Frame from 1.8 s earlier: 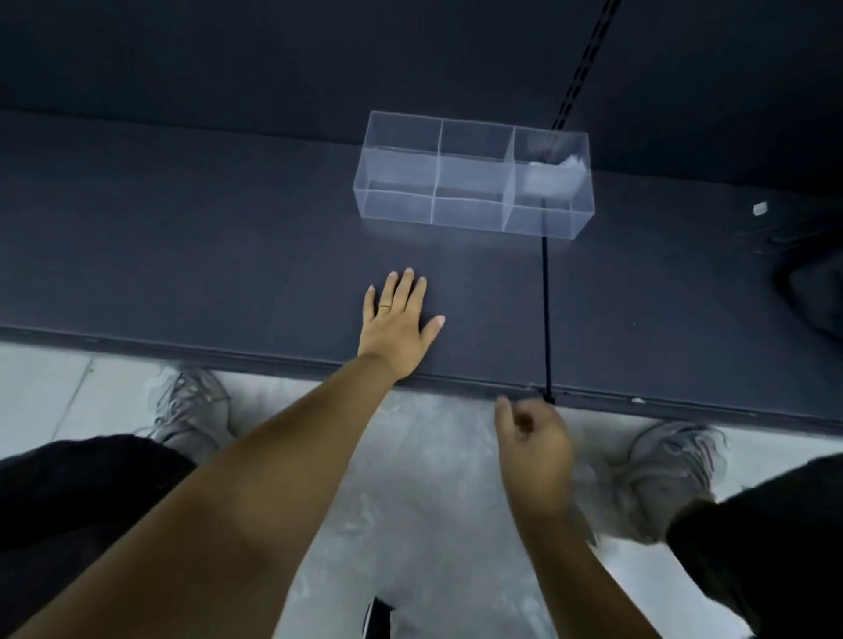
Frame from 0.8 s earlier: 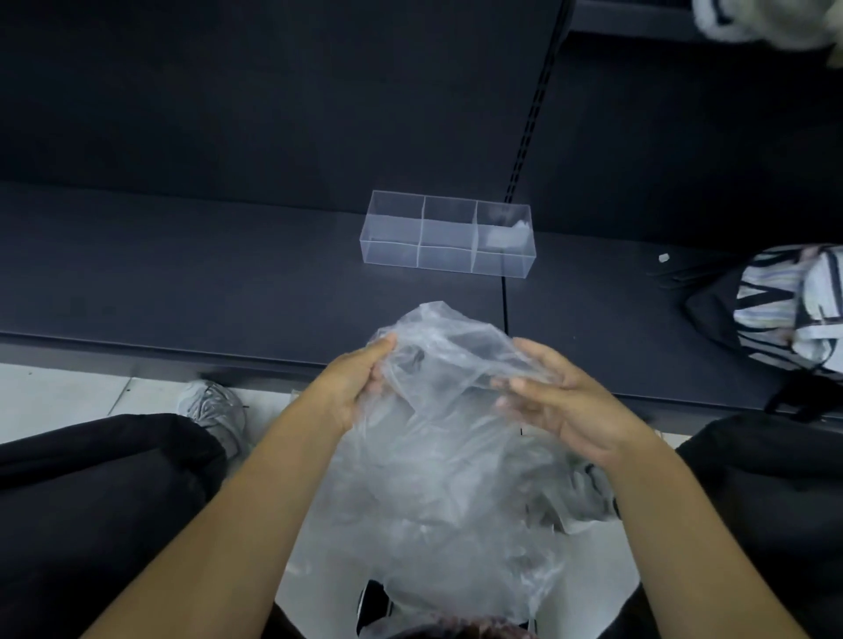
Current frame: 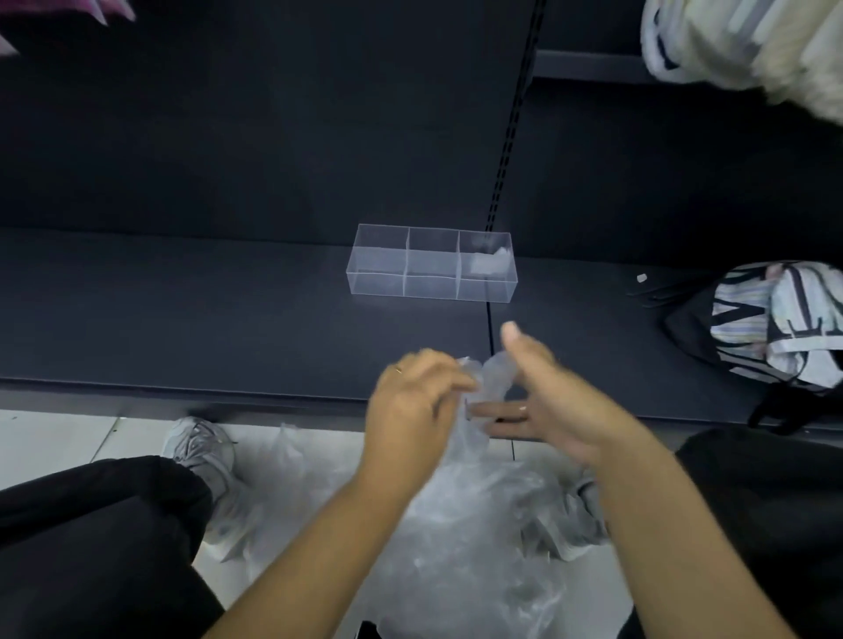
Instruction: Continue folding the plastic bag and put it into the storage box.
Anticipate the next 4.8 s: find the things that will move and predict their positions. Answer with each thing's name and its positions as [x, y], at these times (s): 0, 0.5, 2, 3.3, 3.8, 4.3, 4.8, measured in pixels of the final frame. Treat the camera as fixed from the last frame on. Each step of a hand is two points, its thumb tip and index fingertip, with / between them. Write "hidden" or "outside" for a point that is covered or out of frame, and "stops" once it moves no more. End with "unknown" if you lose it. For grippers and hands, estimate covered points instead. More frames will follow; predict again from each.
clear plastic bag: [472, 402] [485, 416] [426, 413] [407, 365] [400, 364] [400, 352] [394, 352]
left hand: [448, 388]/[473, 389] [471, 390]/[452, 356] [373, 336]/[380, 354] [346, 325]/[353, 343] [337, 323]/[344, 335] [342, 306]/[350, 320] [352, 388]/[353, 398]
right hand: [499, 329]/[504, 329] [508, 361]/[502, 365] [523, 363]/[520, 385] [459, 346]/[471, 319] [479, 339]/[494, 355] [514, 309]/[512, 314] [457, 383]/[458, 391]

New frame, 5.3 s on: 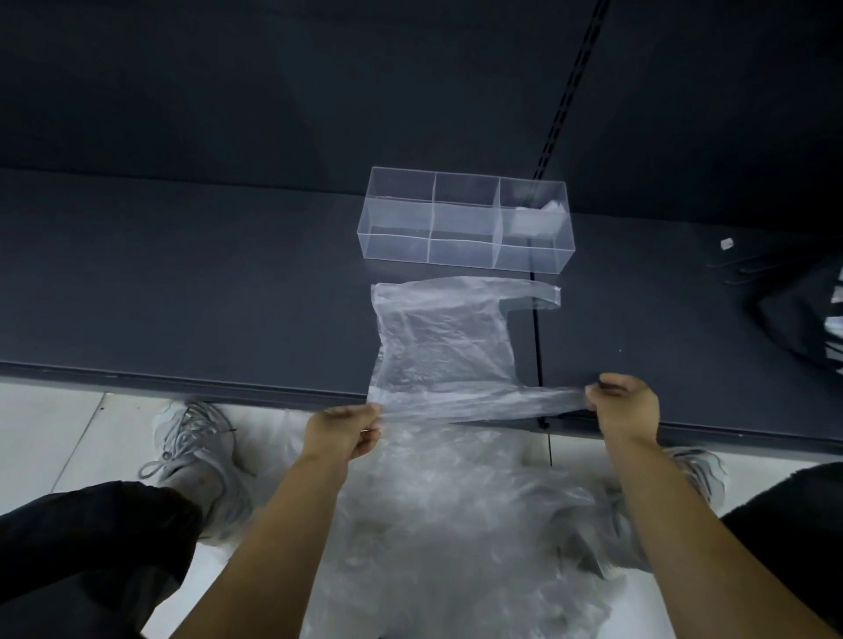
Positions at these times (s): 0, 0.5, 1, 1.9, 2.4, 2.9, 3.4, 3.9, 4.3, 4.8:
left hand: [380, 406]/[379, 412] [376, 363]/[378, 374] [383, 292]/[380, 301] [376, 296]/[374, 299] [376, 296]/[375, 299] [372, 291]/[373, 295] [376, 283]/[374, 293] [388, 316]/[387, 325] [368, 318]/[371, 328] [337, 344]/[334, 336]
right hand: [590, 388]/[598, 380] [594, 385]/[602, 377] [546, 284]/[548, 295] [540, 288]/[544, 295] [577, 287]/[581, 284] [549, 283]/[561, 281] [574, 288]/[583, 283] [571, 290]/[569, 283] [573, 285]/[589, 276] [475, 381]/[501, 353]

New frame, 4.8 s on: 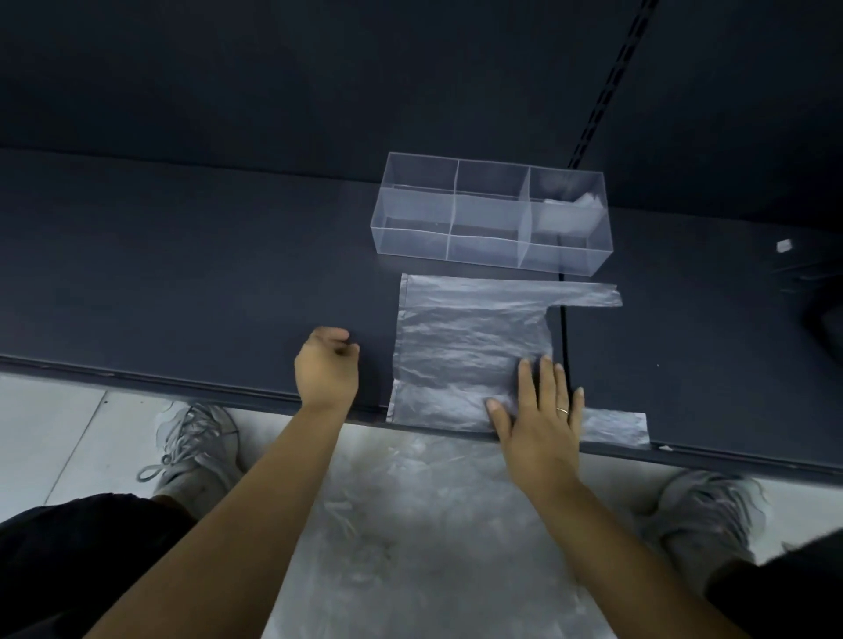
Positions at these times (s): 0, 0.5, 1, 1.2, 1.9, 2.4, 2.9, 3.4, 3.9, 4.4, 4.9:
clear plastic bag: [474, 356] [462, 355] [472, 350] [463, 358] [465, 359] [446, 359] [450, 344] [453, 345] [451, 342] [449, 344] [454, 336]
left hand: [346, 349]/[343, 340] [430, 336]/[413, 292] [432, 396]/[424, 359] [432, 403]/[415, 354] [410, 420]/[409, 422] [361, 354]/[363, 356] [375, 304]/[372, 318] [428, 356]/[412, 310] [433, 369]/[414, 311] [417, 378]/[396, 332] [451, 377]/[450, 348]
right hand: [496, 397]/[525, 364] [475, 322]/[501, 288] [429, 377]/[445, 336] [479, 388]/[510, 349] [448, 435]/[446, 410] [585, 370]/[582, 384] [579, 322]/[580, 335] [581, 321]/[584, 341] [424, 335]/[437, 300] [508, 373]/[516, 346] [514, 365]/[515, 374]

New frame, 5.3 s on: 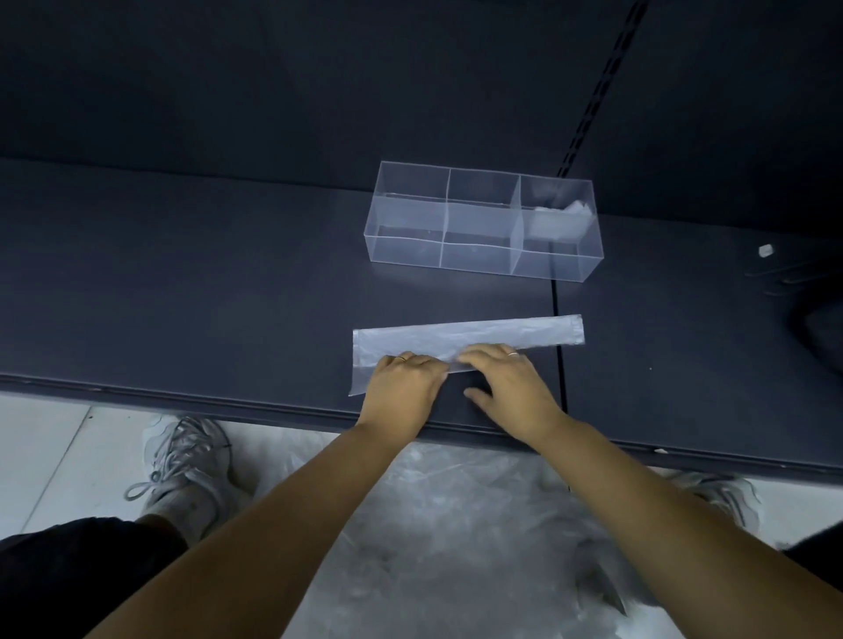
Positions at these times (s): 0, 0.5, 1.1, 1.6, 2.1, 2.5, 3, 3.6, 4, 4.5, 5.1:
clear plastic bag: [450, 343] [447, 341] [460, 340] [464, 338] [466, 339] [469, 353] [458, 372] [452, 373] [450, 371] [452, 363] [446, 344]
left hand: [442, 365]/[447, 363] [361, 337]/[361, 355] [434, 376]/[405, 333] [434, 378]/[407, 330] [434, 378]/[407, 330] [413, 377]/[407, 328] [534, 398]/[536, 364] [460, 359]/[481, 360] [408, 300]/[419, 300] [477, 415]/[473, 370] [430, 325]/[438, 333]
right hand: [463, 388]/[455, 354] [493, 331]/[496, 338] [507, 326]/[510, 300] [572, 326]/[577, 327] [572, 321]/[573, 326] [577, 370]/[582, 360] [553, 389]/[561, 377] [489, 409]/[488, 387] [493, 406]/[495, 396] [494, 381]/[495, 384] [467, 354]/[471, 342]

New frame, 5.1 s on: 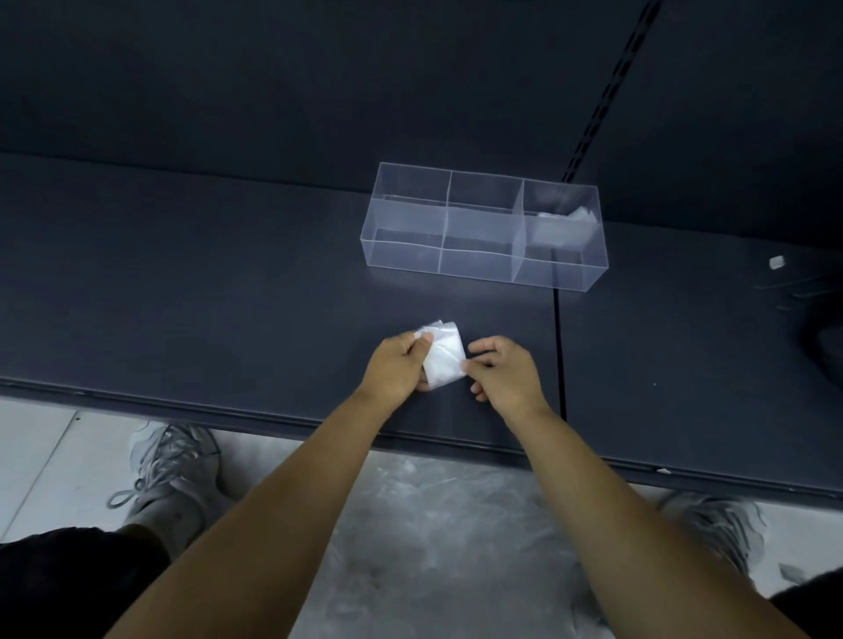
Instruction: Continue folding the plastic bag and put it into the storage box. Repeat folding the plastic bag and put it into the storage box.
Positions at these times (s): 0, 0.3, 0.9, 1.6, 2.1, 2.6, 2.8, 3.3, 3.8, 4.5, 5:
clear plastic bag: [443, 353] [435, 354] [438, 354] [445, 367] [533, 279] [556, 216] [554, 217] stops
clear plastic bag: hidden hidden hidden hidden hidden hidden hidden hidden hidden [525, 476] [467, 539]
left hand: [427, 334]/[435, 342] [387, 326]/[396, 328] [447, 379]/[421, 321] [460, 340]/[417, 311] [501, 268]/[499, 248] [489, 299]/[476, 247] [485, 305]/[474, 251] [438, 363]/[419, 316] [392, 417]/[368, 366] [419, 393]/[465, 399] [409, 427]/[424, 463]
right hand: [464, 365]/[468, 352] [459, 358]/[462, 357] [460, 370]/[468, 360] [461, 366]/[468, 355] [555, 271]/[560, 279] [582, 209]/[588, 208] [586, 211]/[592, 206] [544, 278]/[550, 296] [455, 580]/[491, 522] [565, 444]/[561, 488] [500, 553]/[522, 426]

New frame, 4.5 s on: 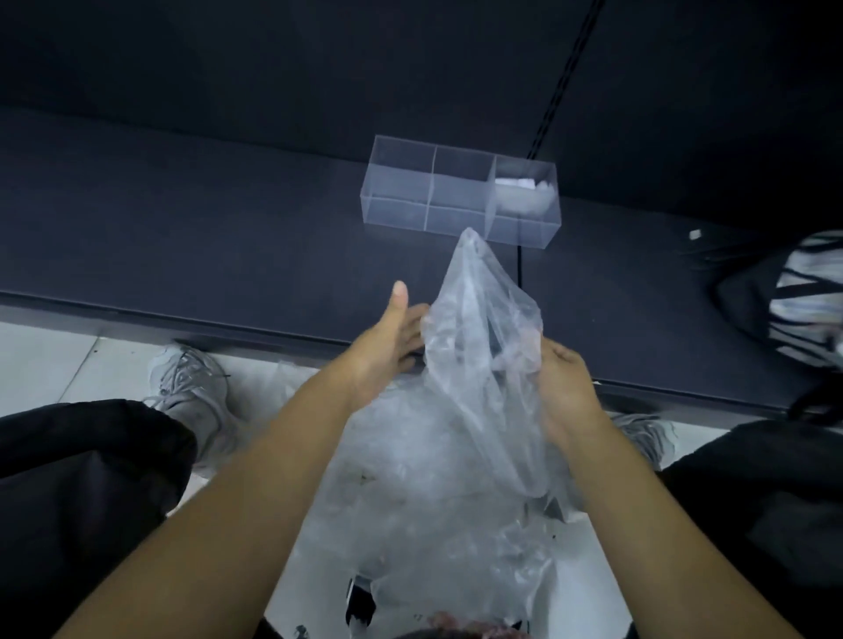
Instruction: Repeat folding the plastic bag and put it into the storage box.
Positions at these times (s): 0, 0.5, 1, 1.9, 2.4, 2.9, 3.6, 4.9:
clear plastic bag: [487, 356] [444, 391] [480, 424] [471, 432] [484, 410] [451, 351] [387, 330] [416, 310]
left hand: [411, 283]/[444, 307] [404, 306]/[413, 339] [480, 377]/[476, 347] [405, 303]/[428, 335] [363, 307]/[361, 310] [405, 255]/[409, 263] [336, 268]/[338, 282] [350, 252]/[354, 261]
right hand: [517, 333]/[512, 359] [465, 339]/[482, 281] [505, 327]/[491, 331] [525, 324]/[522, 350] [572, 283]/[579, 337] [515, 338]/[513, 328] [468, 318]/[471, 307] [552, 248]/[559, 245]

